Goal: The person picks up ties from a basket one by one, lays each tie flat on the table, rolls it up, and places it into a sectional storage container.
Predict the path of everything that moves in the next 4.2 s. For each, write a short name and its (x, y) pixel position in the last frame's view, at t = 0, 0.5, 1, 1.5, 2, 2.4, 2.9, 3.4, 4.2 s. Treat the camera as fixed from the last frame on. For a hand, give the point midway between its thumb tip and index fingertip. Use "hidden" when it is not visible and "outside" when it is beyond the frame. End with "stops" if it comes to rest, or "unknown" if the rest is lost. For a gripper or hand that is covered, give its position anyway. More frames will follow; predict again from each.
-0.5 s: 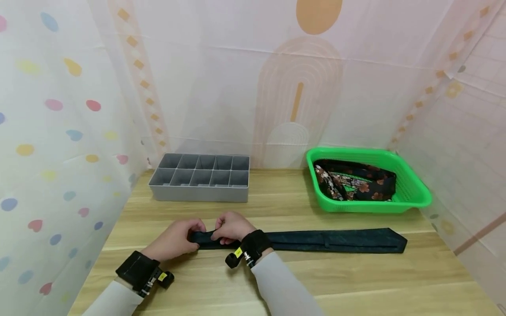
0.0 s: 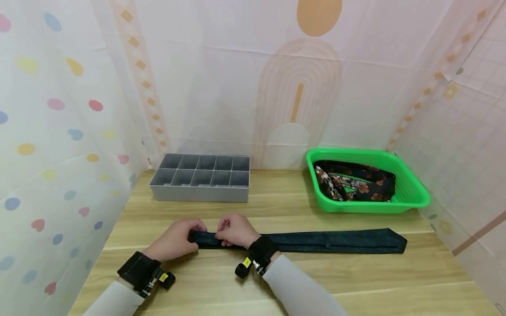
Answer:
dark teal necktie: (299, 241) (300, 241) (303, 241) (315, 240) stops
left hand: (192, 238) (193, 237) (197, 228) (215, 230) (223, 233) stops
right hand: (206, 234) (210, 232) (211, 234) (227, 225) (232, 231) stops

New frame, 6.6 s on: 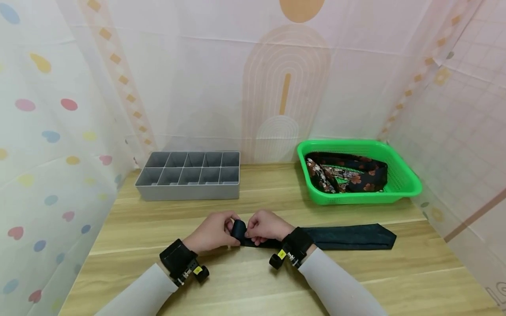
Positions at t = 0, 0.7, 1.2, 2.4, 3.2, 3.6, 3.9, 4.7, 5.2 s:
dark teal necktie: (319, 238) (320, 237) (327, 237) (321, 235) (319, 233) (318, 233) (318, 233) (253, 228) (253, 231)
left hand: (229, 233) (240, 237) (242, 239) (237, 237) (241, 232) (241, 234) (240, 233) (240, 230) (240, 235)
right hand: (237, 236) (247, 233) (247, 231) (242, 232) (247, 233) (246, 230) (241, 225) (248, 233) (249, 237)

